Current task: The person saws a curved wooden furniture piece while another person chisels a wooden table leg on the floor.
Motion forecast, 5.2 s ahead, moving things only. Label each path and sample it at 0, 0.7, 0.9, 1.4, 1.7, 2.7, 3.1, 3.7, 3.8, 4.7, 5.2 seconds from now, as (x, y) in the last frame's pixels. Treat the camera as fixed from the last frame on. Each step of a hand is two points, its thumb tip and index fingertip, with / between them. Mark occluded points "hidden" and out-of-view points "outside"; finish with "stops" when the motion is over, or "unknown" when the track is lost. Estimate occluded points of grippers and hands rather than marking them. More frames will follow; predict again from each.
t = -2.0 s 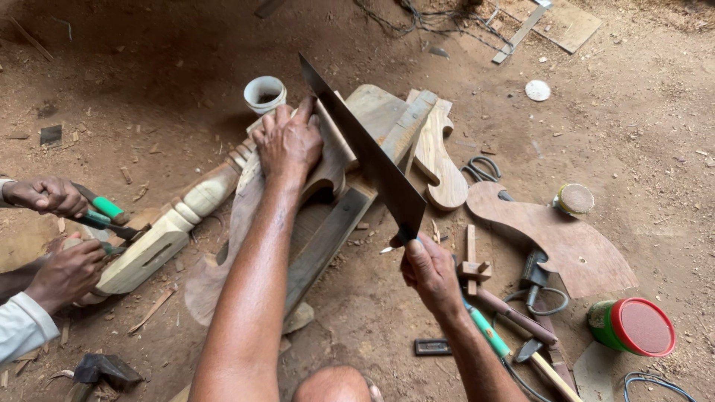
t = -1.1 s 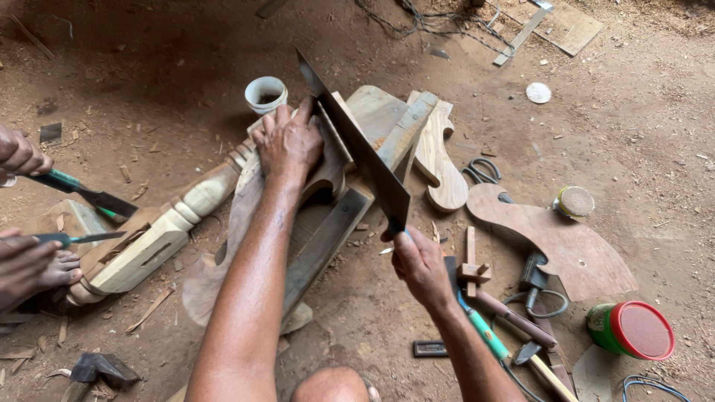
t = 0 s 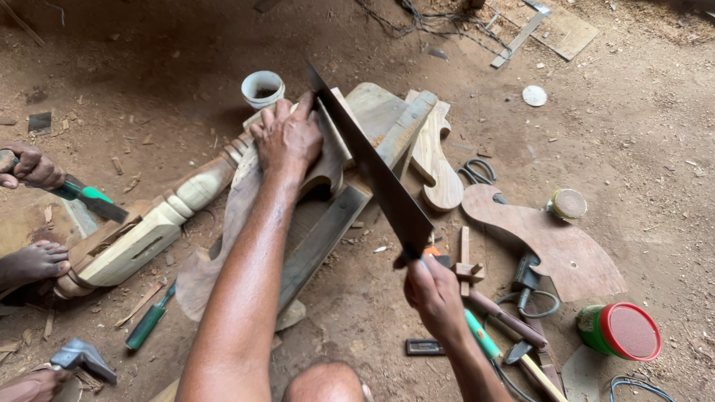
hand saw with dark blade: (384, 185) (383, 178) (352, 126) (396, 191) (395, 191) (349, 118) (361, 140) (355, 131) (349, 115) (392, 184) (403, 210)
curved wooden furniture piece: (242, 199) (245, 202) (245, 202) (252, 206) (250, 210) (252, 210) (252, 213) stops
left hand: (313, 122)/(309, 93) (311, 125)/(311, 93) (310, 127)/(311, 92) (331, 136)/(289, 106) (305, 134)/(267, 116) (316, 135)/(285, 111) stops
right hand: (414, 251)/(395, 267) (412, 247)/(395, 265) (387, 198)/(379, 223) (425, 270)/(409, 263) (423, 266)/(413, 252) (382, 187)/(374, 183) (387, 206)/(383, 191) (386, 196)/(379, 187) (377, 179)/(371, 170) (411, 251)/(403, 238) (424, 278)/(415, 263)

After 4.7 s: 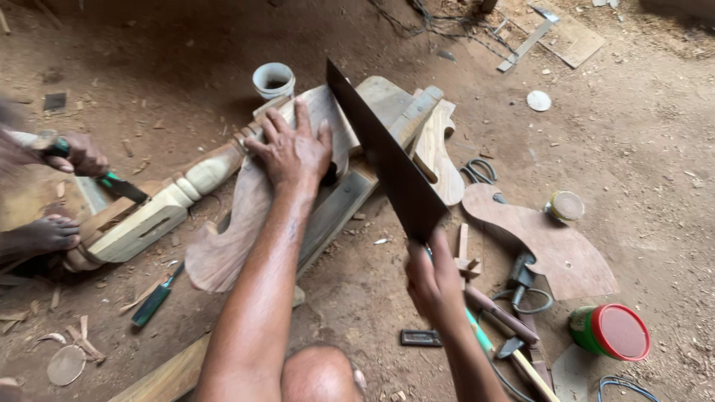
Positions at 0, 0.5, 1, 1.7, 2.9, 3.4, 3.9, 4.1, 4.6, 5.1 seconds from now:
hand saw with dark blade: (397, 174) (406, 200) (413, 212) (358, 104) (384, 143) (395, 167) (406, 189) (364, 113) (367, 118) (372, 131)
right hand: (411, 241)/(403, 227) (422, 266)/(414, 253) (431, 285)/(425, 259) (379, 166)/(375, 162) (403, 210)/(398, 199) (411, 234)/(406, 224) (421, 255)/(415, 242) (389, 193)/(389, 179) (391, 199)/(384, 194) (395, 201)/(389, 195)

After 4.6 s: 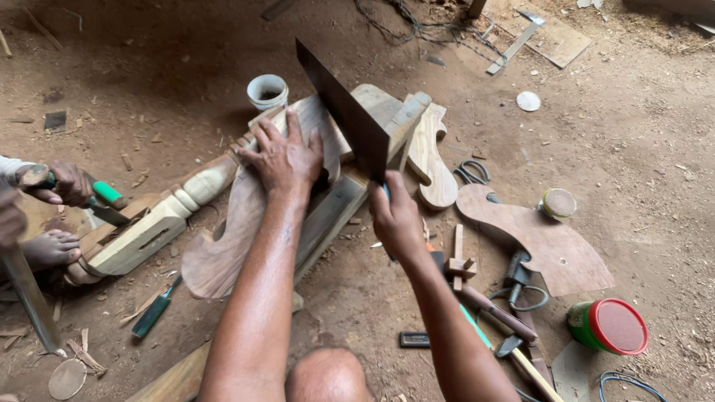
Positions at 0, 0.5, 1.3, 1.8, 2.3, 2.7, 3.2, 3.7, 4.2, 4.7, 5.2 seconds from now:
hand saw with dark blade: (354, 121) (359, 133) (403, 204) (384, 184) (366, 151) (360, 143) (385, 181) (416, 237) (357, 136) (369, 160) (398, 196)
right hand: (382, 198)/(375, 194) (385, 199)/(379, 194) (421, 277)/(413, 254) (407, 254)/(403, 238) (394, 227)/(387, 217) (387, 212)/(383, 208) (407, 253)/(402, 246) (434, 323)/(429, 314) (385, 209)/(379, 205) (393, 223)/(391, 220) (415, 270)/(409, 268)

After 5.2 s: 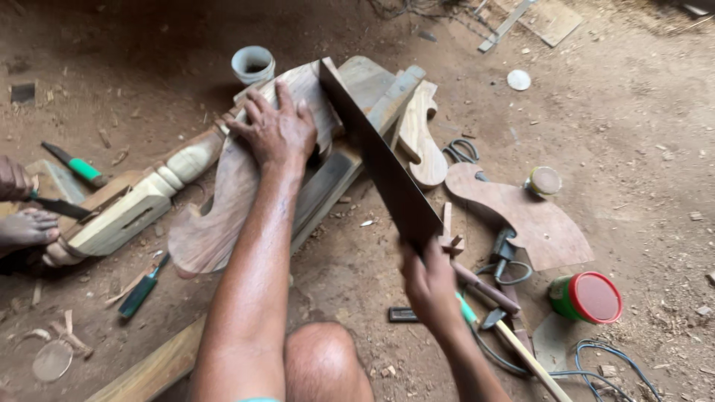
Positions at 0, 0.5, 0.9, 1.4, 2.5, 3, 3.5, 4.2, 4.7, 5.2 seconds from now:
hand saw with dark blade: (390, 174) (410, 219) (396, 194) (376, 160) (375, 154) (363, 131) (360, 112) (411, 215) (449, 252) (416, 216)
right hand: (407, 247)/(400, 246) (425, 284)/(415, 283) (415, 273)/(410, 261) (397, 234)/(397, 228) (400, 232)/(397, 224) (388, 211)/(392, 191) (381, 192)/(388, 173) (427, 293)/(419, 288) (468, 330)/(459, 319) (437, 291)/(431, 297)

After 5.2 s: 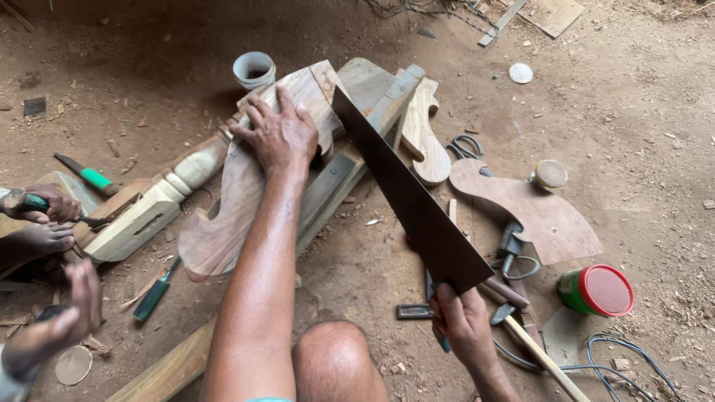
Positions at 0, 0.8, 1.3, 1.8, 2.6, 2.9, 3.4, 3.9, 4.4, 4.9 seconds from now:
hand saw with dark blade: (420, 213) (368, 139) (353, 113) (358, 119) (427, 229) (367, 115) (375, 134) (396, 166) (407, 199) (427, 237)
left hand: (299, 106)/(276, 84) (302, 112)/(280, 89) (296, 105)/(273, 82) (300, 106)/(277, 83) (306, 111)/(283, 88) (312, 111)/(290, 88) (311, 111)/(288, 86) (308, 109)/(286, 86) (304, 110)/(282, 85) (298, 111)/(278, 88)
right hand: (443, 288)/(438, 295) (394, 209)/(395, 206) (375, 186)/(378, 174) (384, 190)/(385, 182) (443, 299)/(438, 289) (392, 190)/(395, 178) (395, 203)/(401, 189) (410, 230)/(411, 223) (424, 263)/(421, 256) (440, 304)/(437, 307)

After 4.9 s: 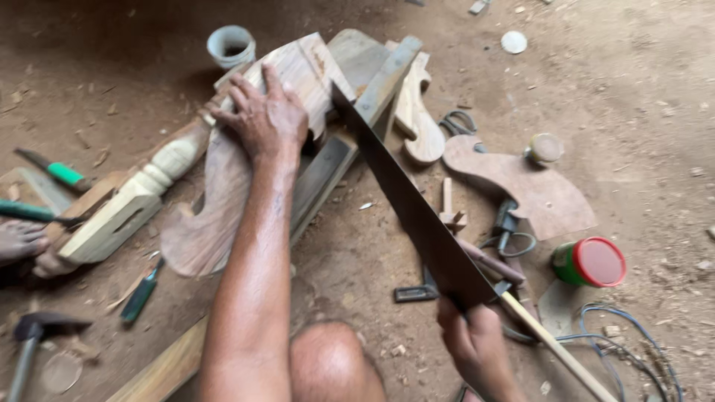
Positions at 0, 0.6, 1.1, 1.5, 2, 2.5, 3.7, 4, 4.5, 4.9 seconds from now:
hand saw with dark blade: (425, 223) (421, 213) (427, 227) (375, 140) (416, 202) (433, 222) (409, 170) (388, 153) (358, 108) (432, 227)
curved wooden furniture piece: (230, 171) (232, 170) (240, 168) (231, 170) (240, 170) (250, 175) (249, 169) (238, 175) (237, 175) (233, 180)
left hand: (284, 95)/(260, 70) (295, 93)/(268, 65) (296, 89)/(270, 62) (290, 89)/(267, 62) (295, 87)/(272, 61) (303, 92)/(279, 67) (307, 91)/(279, 64) (298, 90)/(274, 66) (295, 90)/(270, 65) (295, 98)/(272, 71)
right hand: (440, 292)/(437, 294) (434, 279)/(431, 275) (441, 300)/(437, 312) (403, 214)/(398, 200) (433, 271)/(430, 267) (447, 285)/(443, 274) (426, 235)/(424, 239) (412, 225)/(409, 214) (391, 190)/(392, 185) (456, 308)/(446, 315)

